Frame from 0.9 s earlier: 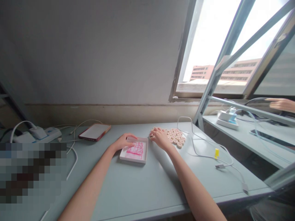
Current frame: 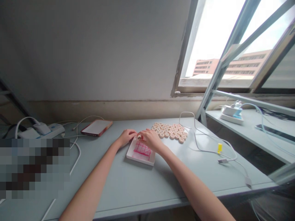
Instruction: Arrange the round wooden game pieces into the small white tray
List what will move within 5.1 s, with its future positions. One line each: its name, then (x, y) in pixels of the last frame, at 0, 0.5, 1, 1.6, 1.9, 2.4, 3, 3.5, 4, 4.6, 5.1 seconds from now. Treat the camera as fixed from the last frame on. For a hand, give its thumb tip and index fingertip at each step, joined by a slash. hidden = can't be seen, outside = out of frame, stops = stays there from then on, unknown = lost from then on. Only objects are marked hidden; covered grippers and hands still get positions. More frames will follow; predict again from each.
small white tray: (142, 152) (142, 152) (142, 152) (145, 151) (145, 150) (145, 149) (145, 150) (145, 150) (146, 150) (146, 146) (143, 145)
round wooden game piece: (139, 136) (136, 138) (133, 141) stops
round wooden game piece: hidden (154, 130) (151, 131) (138, 141) (138, 141) hidden hidden (137, 140) stops
round wooden game piece: hidden hidden hidden hidden hidden (151, 131) (144, 138) stops
round wooden game piece: hidden hidden hidden hidden hidden hidden hidden (158, 133) (152, 137) (150, 135) (149, 135)
left hand: (137, 135)/(137, 139) (140, 141)/(138, 139) (140, 136)/(137, 140) (139, 135)/(137, 139) (142, 138)/(140, 137) (142, 141)/(142, 138) (143, 137)/(144, 137) (140, 137)/(142, 136) (135, 136)/(134, 137) (135, 136)/(135, 137) (135, 133)/(134, 136)
right hand: (139, 141)/(139, 138) (155, 131)/(156, 128) (150, 130)/(152, 129) (142, 143)/(142, 138) (150, 130)/(149, 128) (153, 130)/(154, 130) (147, 141)/(144, 136) (157, 134)/(157, 132) (151, 138)/(152, 136) (152, 135)/(153, 135) (161, 136)/(159, 135)

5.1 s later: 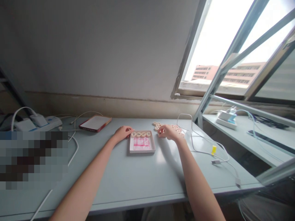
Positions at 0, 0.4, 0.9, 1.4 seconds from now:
round wooden game piece: (160, 131) (134, 138) stops
right hand: (159, 135)/(158, 134) (135, 141)/(132, 140) (158, 130)/(159, 128) (152, 129)/(153, 129)

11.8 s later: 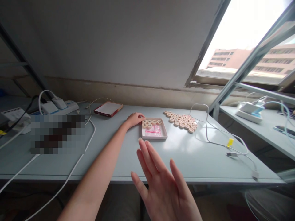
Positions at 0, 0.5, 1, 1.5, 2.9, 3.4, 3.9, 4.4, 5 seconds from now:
round wooden game piece: hidden hidden (171, 120) (156, 123) (154, 126) stops
round wooden game piece: hidden hidden hidden hidden (171, 122) (167, 120) (160, 124) stops
left hand: (145, 119)/(145, 119) (145, 119)/(144, 120) (145, 117)/(144, 118) (151, 124)/(150, 118) (154, 123)/(150, 119) (153, 123)/(150, 119) (152, 123)/(150, 119) (148, 117)/(147, 114) (147, 118)/(147, 118)
right hand: (175, 157)/(149, 144) (168, 127)/(164, 132) (172, 121)/(171, 119) (157, 124)/(155, 123) (172, 124)/(173, 122) (168, 122)/(167, 121) (160, 127)/(160, 125) (171, 120)/(172, 118) (170, 120)/(171, 120)

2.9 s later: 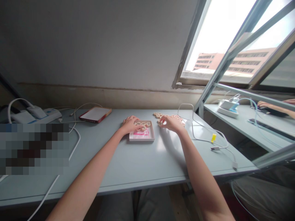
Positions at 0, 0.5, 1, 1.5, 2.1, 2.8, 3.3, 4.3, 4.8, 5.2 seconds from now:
round wooden game piece: (160, 123) (155, 122) (149, 126) stops
round wooden game piece: hidden hidden hidden (159, 121) (159, 122) (133, 131) stops
left hand: (143, 126)/(140, 121) (143, 126)/(140, 122) (142, 126)/(140, 122) (137, 120)/(137, 117) stops
right hand: (161, 125)/(162, 123) (156, 124)/(155, 123) (149, 129)/(149, 127) (160, 122)/(161, 120) (159, 122)/(160, 121) (137, 134)/(136, 129) (150, 120)/(149, 120) (142, 133)/(141, 132) (157, 119)/(157, 115) (161, 120)/(161, 123)

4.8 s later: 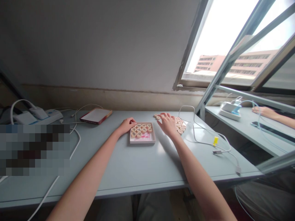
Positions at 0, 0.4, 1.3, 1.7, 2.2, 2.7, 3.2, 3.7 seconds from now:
round wooden game piece: hidden (162, 123) (155, 124) (146, 130) (144, 133) (145, 135) (145, 135) hidden
left hand: (137, 124)/(136, 124) (137, 123)/(136, 125) (137, 123)/(135, 125) (137, 124)/(135, 124) (137, 124)/(136, 124) (137, 124)/(136, 125) (137, 124)/(136, 125) (141, 137)/(143, 122)
right hand: (158, 121)/(157, 117) (162, 122)/(162, 125) (156, 127)/(153, 123) (148, 134)/(146, 130) (145, 136)/(144, 134) (149, 135)/(152, 134) (151, 130)/(151, 129) (158, 122)/(157, 121)

